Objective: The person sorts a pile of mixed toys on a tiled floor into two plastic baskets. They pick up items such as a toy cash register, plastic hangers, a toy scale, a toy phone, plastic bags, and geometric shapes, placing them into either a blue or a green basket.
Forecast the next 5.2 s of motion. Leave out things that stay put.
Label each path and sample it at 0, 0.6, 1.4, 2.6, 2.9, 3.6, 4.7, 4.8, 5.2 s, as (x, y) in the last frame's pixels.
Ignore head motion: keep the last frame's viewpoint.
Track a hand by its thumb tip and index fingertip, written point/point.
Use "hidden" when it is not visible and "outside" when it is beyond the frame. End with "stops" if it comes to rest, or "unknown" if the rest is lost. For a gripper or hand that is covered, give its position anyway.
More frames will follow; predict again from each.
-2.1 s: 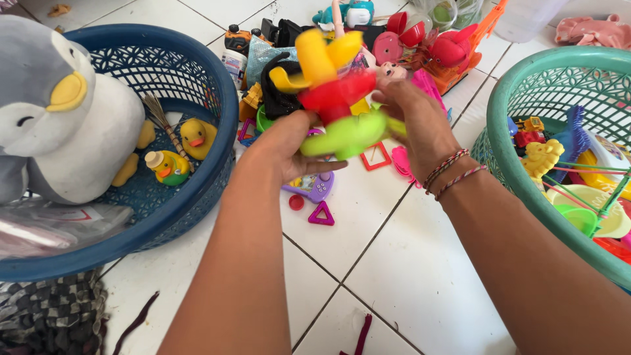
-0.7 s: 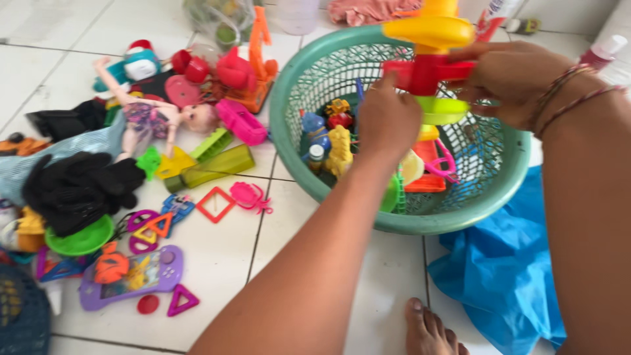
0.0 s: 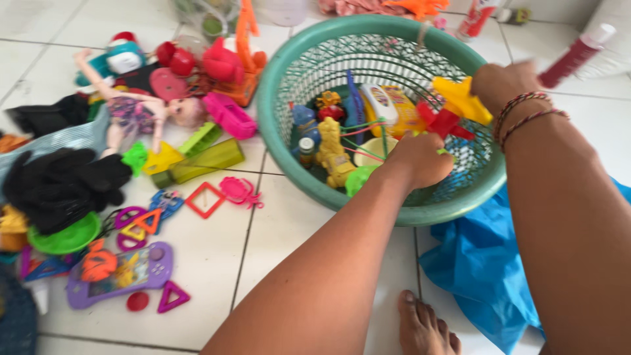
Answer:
yellow, red and green tiered plastic toy: (447, 120) (367, 174) stops
purple handheld water game: (120, 273) (120, 273) (120, 306) (116, 255) (100, 227) (76, 225) (4, 247) stops
left hand: (447, 152)/(441, 153) (93, 218)/(97, 214) (88, 327)/(48, 337) (6, 272)/(84, 250) (18, 249)/(88, 221) outside/(26, 205) outside outside outside
right hand: (472, 84)/(487, 70) (162, 154)/(160, 146) (150, 332)/(158, 301) (137, 222)/(136, 196) (31, 302)/(21, 249) (98, 172)/(129, 148) (64, 188)/(59, 185) (66, 186)/(61, 184) (60, 190)/(54, 178)

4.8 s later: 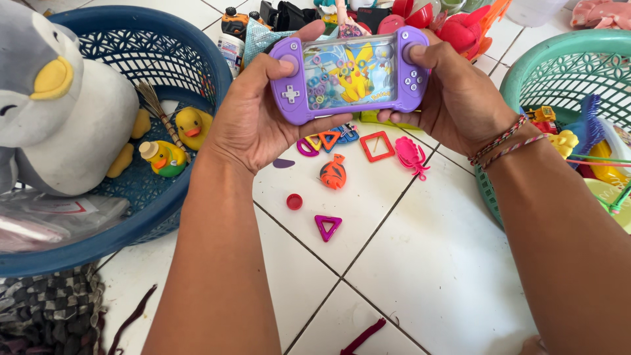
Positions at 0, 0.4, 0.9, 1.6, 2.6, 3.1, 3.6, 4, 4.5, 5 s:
purple handheld water game: (350, 75) (350, 75) (352, 76) (346, 91) (362, 80) (394, 83) (580, 44) outside outside (608, 226)
left hand: (290, 63)/(324, 23) (290, 66)/(323, 26) (293, 63)/(324, 33) (293, 75)/(321, 64) (286, 58)/(318, 64) (338, 69)/(347, 19) (544, 7)/outside outside (618, 223)/(628, 206) outside
right hand: (415, 50)/(385, 50) (413, 50)/(390, 42) (414, 51)/(387, 41) (401, 69)/(376, 57) (419, 87)/(405, 63) (445, 123)/(448, 54) outside outside outside outside

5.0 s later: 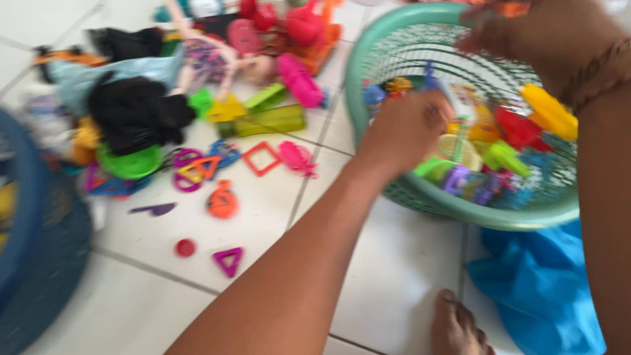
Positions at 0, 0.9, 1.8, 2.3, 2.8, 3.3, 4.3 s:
orange striped toy fish: (223, 201) (227, 217) (150, 150) (165, 128) (284, 73) (392, 144) hidden
left hand: (440, 119)/(444, 119) (152, 230)/(162, 229) (121, 158)/(113, 135) (107, 147)/(112, 133) (246, 55)/(246, 47) (407, 84)/(417, 90) (192, 133)/(199, 130)
right hand: (481, 44)/(469, 36) (208, 231)/(207, 211) (118, 190)/(102, 140) (180, 127)/(189, 110) (300, 87)/(300, 76) (400, 147)/(409, 139) (271, 123)/(269, 112)

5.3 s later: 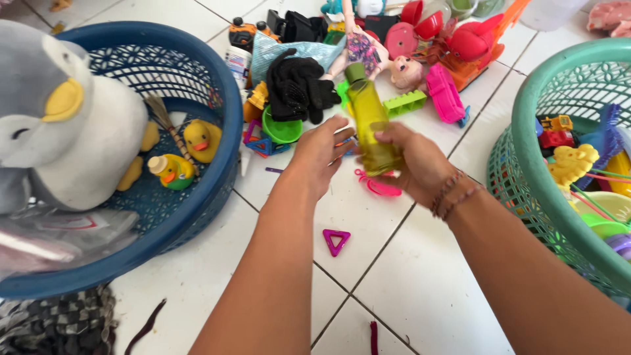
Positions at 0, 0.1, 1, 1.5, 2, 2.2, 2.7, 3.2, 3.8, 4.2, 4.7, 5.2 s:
translucent green bottle: (371, 120) (353, 124) (332, 102) (335, 90) (472, 99) (605, 58) outside (607, 191) (583, 208) stops
pink toy lobster: (381, 184) (381, 184) (381, 184) (381, 184) (381, 184) (381, 184) (381, 184) (381, 184) (381, 184) (372, 184) (362, 184) (329, 125)
left hand: (339, 120)/(348, 122) (339, 109)/(349, 109) (286, 87)/(288, 83) (278, 82)/(297, 84) (503, 39)/(503, 24) (595, 47)/(594, 38) (623, 133)/outside (589, 178)/(604, 165) (589, 188)/(582, 183) (490, 85)/(506, 72) (299, 187)/(291, 190) (313, 137)/(318, 132)
right hand: (383, 139)/(371, 129) (369, 146)/(349, 135) (398, 104)/(385, 98) (456, 65)/(406, 78) (481, 74)/(478, 49) (613, 51)/(630, 20) outside outside (600, 214)/(592, 201) (600, 26)/(590, 34) (350, 218)/(347, 178) (348, 136)/(338, 122)

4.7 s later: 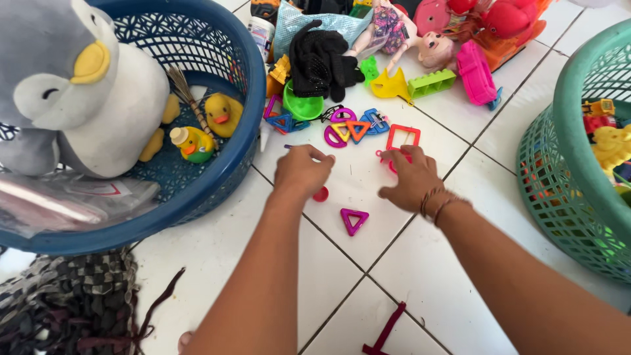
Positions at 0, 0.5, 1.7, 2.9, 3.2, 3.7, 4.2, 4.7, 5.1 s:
pink toy lobster: (396, 161) (369, 95) (163, 113) (249, 171) stops
blue plastic basket: (128, 123) (128, 123) (133, 111) (167, 140) stops
bunch of colorful magnetic shapes: (354, 128) (354, 128) (354, 128) (354, 128) (358, 129) (366, 131) (387, 147) (387, 105) (377, 119)
left hand: (333, 159)/(324, 162) (352, 106)/(357, 102) (156, 120)/(165, 117) (220, 53)/(209, 67) (405, 80)/(400, 70) (370, 148)/(362, 120) (395, 164)/(380, 138) (409, 99)/(400, 94) (397, 77)/(390, 78)
right hand: (382, 195)/(381, 153) (390, 105)/(379, 90) (231, 183)/(221, 150) (404, 89)/(391, 73) (429, 114)/(422, 106) (434, 130)/(426, 126) (411, 130)/(415, 125) (420, 91)/(413, 83) (396, 99)/(394, 97)

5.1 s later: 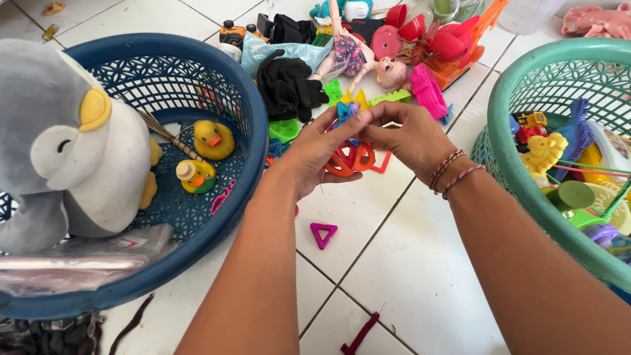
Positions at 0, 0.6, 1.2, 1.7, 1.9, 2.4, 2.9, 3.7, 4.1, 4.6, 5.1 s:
bunch of colorful magnetic shapes: (346, 144) (338, 142) (333, 155) (329, 162) (306, 141) (125, 131) (217, 98) (325, 119) (322, 95) (320, 83) (329, 90)
small lilac clip: (377, 107) (379, 99) (356, 118) (353, 127) (353, 95) (206, 125) hidden hidden hidden hidden hidden
teal rectangular magnetic tile: hidden (341, 118) (342, 134) (336, 143) (312, 117) (115, 105) (217, 69) (390, 29) (402, 49) (367, 101) (388, 111)
orange semicircular magnetic tile: (363, 157) (352, 158) (338, 170) (334, 180) (316, 155) (143, 137) (243, 111) (327, 145) (339, 106) (350, 90) (378, 84)
left hand: (364, 112)/(356, 110) (315, 84)/(354, 108) (347, 106)/(351, 113) (341, 115)/(346, 126) (288, 81)/(322, 104) (80, 88)/(131, 102) (185, 72)/(223, 55) (356, 72)/(361, 92) (315, 48)/(336, 63) (299, 33)/(325, 44) (316, 54)/(342, 61)
right hand: (363, 129)/(361, 126) (377, 106)/(368, 111) (366, 128)/(356, 126) (360, 138)/(352, 134) (366, 100)/(357, 101) (214, 115)/(201, 106) (282, 39)/(267, 43) (411, 42)/(399, 48) (387, 71)/(380, 72) (344, 83)/(342, 88) (350, 75)/(353, 81)

